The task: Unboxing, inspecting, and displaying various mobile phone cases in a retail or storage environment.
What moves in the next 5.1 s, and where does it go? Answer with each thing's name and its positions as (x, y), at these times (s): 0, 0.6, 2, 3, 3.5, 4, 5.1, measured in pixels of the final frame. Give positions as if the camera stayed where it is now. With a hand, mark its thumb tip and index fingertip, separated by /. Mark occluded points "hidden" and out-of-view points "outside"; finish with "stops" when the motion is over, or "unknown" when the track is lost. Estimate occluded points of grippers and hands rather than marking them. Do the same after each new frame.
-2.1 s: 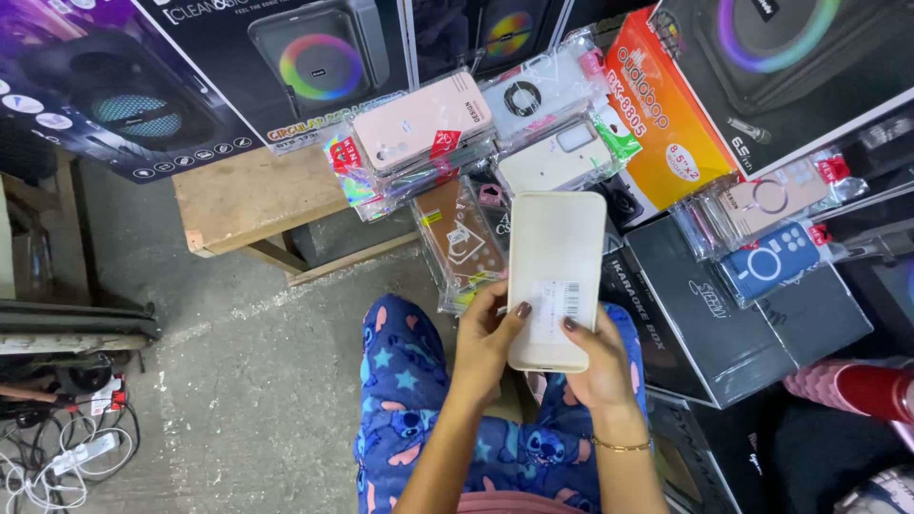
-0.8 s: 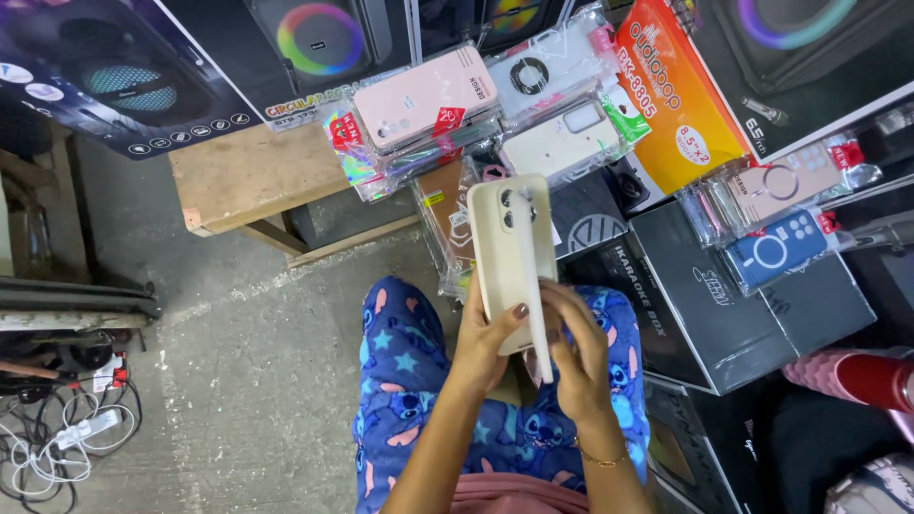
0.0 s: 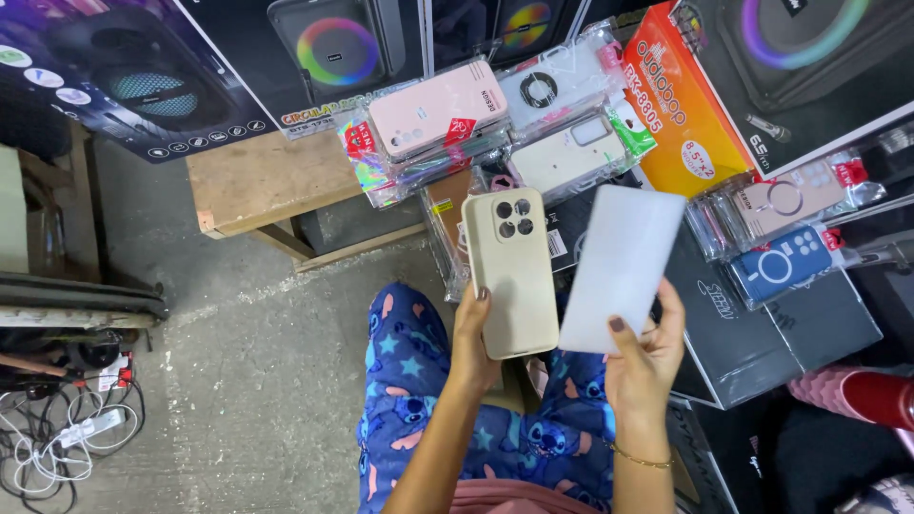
cream phone case with black ring: (511, 274) (527, 283) (552, 279) (570, 297) (615, 309) (631, 248) (517, 328)
white foam insert: (623, 268) (529, 283) hidden (570, 297) (615, 309) (631, 251) (517, 328)
clear plastic sleeve with red labels: (457, 236) (457, 236) (457, 236) (457, 236) (476, 229) (483, 241) (380, 211)
left hand: (489, 295)/(493, 268) (529, 311)/(520, 277) (523, 311)/(525, 289) (543, 313)/(526, 282) (468, 262)/(442, 266) (480, 300)/(487, 289) (452, 261)/(445, 244)
right hand: (612, 320)/(654, 279) (539, 326)/(561, 291) (566, 325)/(591, 283) (574, 331)/(575, 295) (642, 336)/(592, 287) (601, 277)/(629, 240) (527, 343)/(547, 296)

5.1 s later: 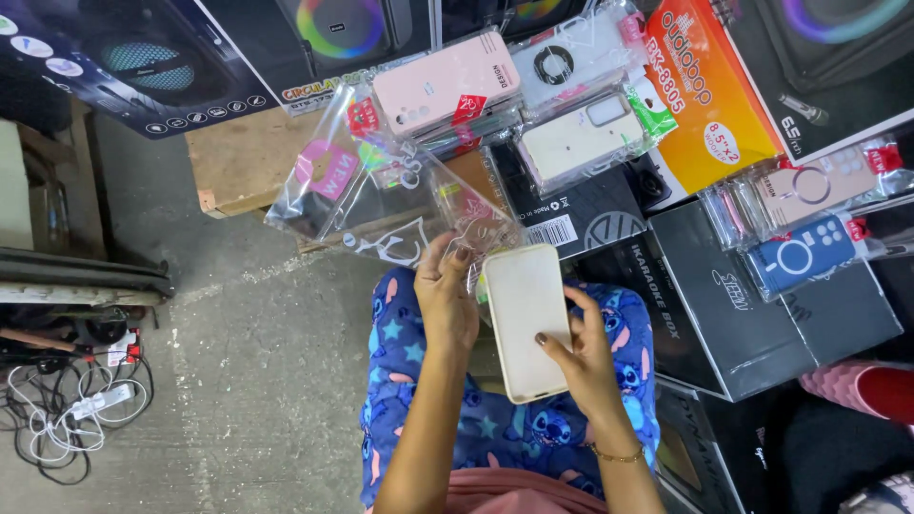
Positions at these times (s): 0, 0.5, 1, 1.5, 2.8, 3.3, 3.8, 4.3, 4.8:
cream phone case with black ring: (528, 323) (521, 296) (495, 270) (517, 241) (474, 223) (521, 222) (683, 194) (845, 263) outside
white foam insert: (528, 323) (520, 295) (496, 265) (521, 225) (487, 230) (524, 229) hidden hidden hidden
clear plastic sleeve with red labels: (388, 203) (483, 197) (464, 207) (515, 216) (478, 217) (524, 214) (640, 190) (808, 258) outside
left hand: (463, 252)/(456, 234) (511, 280)/(495, 244) (491, 271)/(470, 234) (531, 303)/(514, 254) (472, 270)/(459, 251) (471, 278)/(459, 256) (567, 280)/(570, 274) (638, 315)/(650, 305) (778, 283)/(825, 249)
right hand: (538, 339)/(561, 290) (534, 316)/(579, 286) (540, 338)/(560, 309) (550, 316)/(579, 281) (517, 277)/(528, 267) (541, 282)/(544, 279) (571, 309)/(582, 282) (668, 336)/(670, 318) (805, 306)/(819, 301)

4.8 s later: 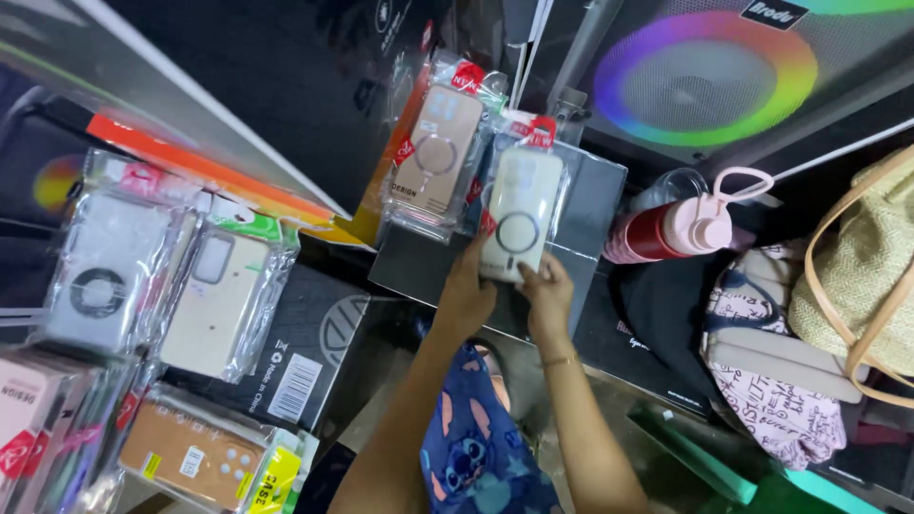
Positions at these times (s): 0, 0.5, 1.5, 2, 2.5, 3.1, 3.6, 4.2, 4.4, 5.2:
cream phone case with black ring: (520, 214) (509, 181) (395, 292) stops
clear plastic sleeve with red labels: (523, 203) (512, 171) (396, 287) stops
brown phone case: (191, 460) (191, 460) (191, 460) (236, 432) (262, 445) (289, 436) (276, 471) (278, 429) (239, 392) (156, 456)
clear sleeve with yellow CASE header: (211, 464) (211, 464) (211, 464) (260, 435) (284, 445) (313, 437) (287, 449) (283, 401) (233, 363) (136, 433)
white foam insert: hidden hidden hidden hidden hidden hidden (243, 512) (242, 469) (199, 431) outside
left hand: (482, 278)/(481, 228) (483, 283)/(493, 237) (407, 375)/(407, 331) (278, 506)/(234, 491) outside/(252, 504) (286, 507)/(280, 483) outside outside/(236, 501) outside/(220, 488) outside
right hand: (522, 265)/(527, 251) (505, 233)/(534, 214) (481, 258)/(503, 233) (329, 446)/(310, 422) (314, 474)/(312, 456) (334, 462)/(319, 442) (302, 467)/(271, 482) (283, 443)/(241, 422) (295, 486)/(280, 400) outside

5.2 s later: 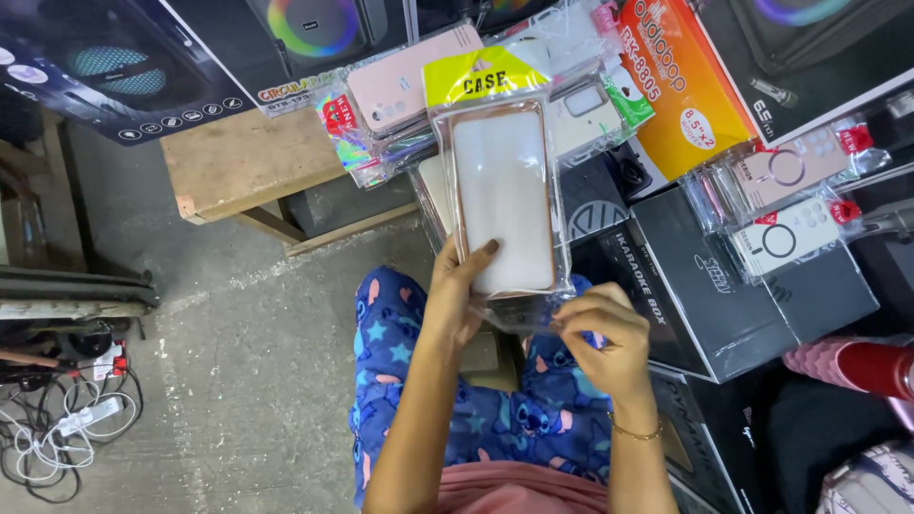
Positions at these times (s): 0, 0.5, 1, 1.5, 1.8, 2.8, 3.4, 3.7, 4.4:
brown phone case: (504, 203) (494, 207) (518, 222) (505, 220) (483, 257) (502, 243) (533, 259) (574, 247) (531, 272)
clear sleeve with yellow CASE header: (498, 178) (482, 183) (509, 199) (490, 192) (434, 186) (454, 230) (503, 219) (490, 235) (532, 244)
white foam insert: (504, 203) (495, 207) (519, 223) (506, 222) (485, 259) hidden hidden hidden hidden
left hand: (493, 247)/(492, 221) (501, 254)/(488, 232) (520, 278)/(512, 250) (503, 273)/(485, 233) (457, 257)/(434, 220) (479, 302)/(462, 231) (503, 294)/(493, 241) (478, 280)/(451, 229) (511, 295)/(516, 292)
right hand: (564, 327)/(567, 325) (542, 303)/(534, 300) (568, 302)/(560, 312) (556, 303)/(551, 308) (544, 314)/(543, 312) (522, 331)/(523, 316) (549, 295)/(570, 256) (579, 293)/(593, 257) (550, 308)/(561, 274)

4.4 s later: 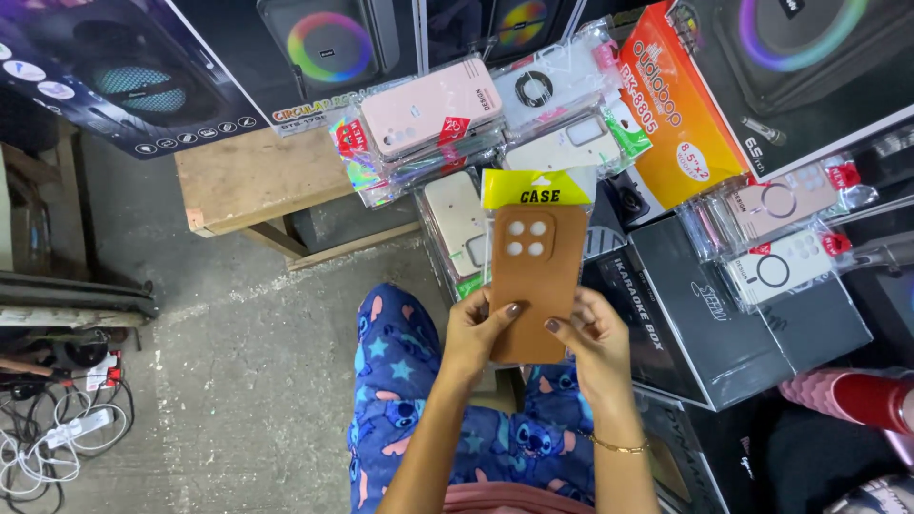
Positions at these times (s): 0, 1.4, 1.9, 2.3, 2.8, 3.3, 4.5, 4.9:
brown phone case: (536, 284) (564, 274) (598, 273) (576, 263) (561, 265) (520, 277) (509, 269) (504, 279)
clear sleeve with yellow CASE header: (537, 257) (512, 246) (479, 234) (477, 221) stops
white foam insert: hidden (563, 276) (598, 274) (576, 264) (561, 268) (542, 281) (572, 272) (556, 274)
left hand: (515, 307)/(519, 304) (506, 308)/(521, 274) (472, 267)/(476, 230) (486, 257)/(476, 233) (510, 287)/(518, 278) (528, 317)/(520, 262) (490, 287)/(495, 260) (500, 291)/(507, 264)
right hand: (553, 320)/(563, 287) (559, 327)/(565, 275) (607, 316)/(620, 265) (583, 304)/(587, 280) (575, 305)/(572, 283) (569, 316)/(560, 273) (581, 300)/(607, 274) (566, 302)/(591, 275)

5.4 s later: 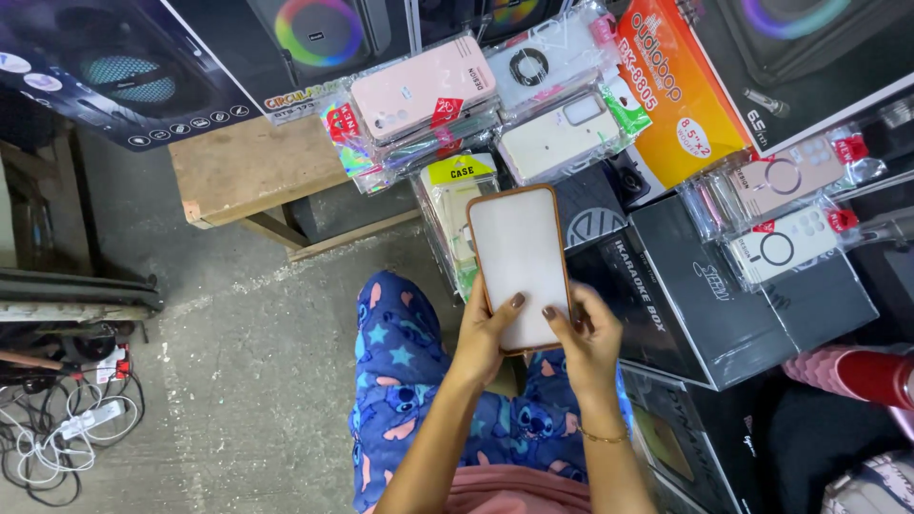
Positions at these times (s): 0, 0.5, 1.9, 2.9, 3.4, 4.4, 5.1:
brown phone case: (521, 268) (504, 256) (604, 270) (538, 257) (515, 298) (512, 311) (505, 316)
clear sleeve with yellow CASE header: (457, 214) (457, 214) (467, 223) (419, 211) (371, 199) (366, 191) (405, 183)
white foam insert: (521, 268) hidden (604, 270) (538, 258) (515, 298) (512, 311) (505, 316)
left hand: (523, 299)/(500, 253) (505, 290)/(484, 244) (454, 262)/(443, 268) (431, 260)/(436, 236) (426, 249)/(405, 218) (436, 262)/(422, 234) (459, 270)/(453, 236)
right hand: (548, 309)/(574, 277) (501, 329)/(508, 297) (588, 317)/(602, 274) (544, 299)/(555, 265) (538, 330)/(546, 285) (539, 334)/(540, 293) (537, 335)/(537, 294)

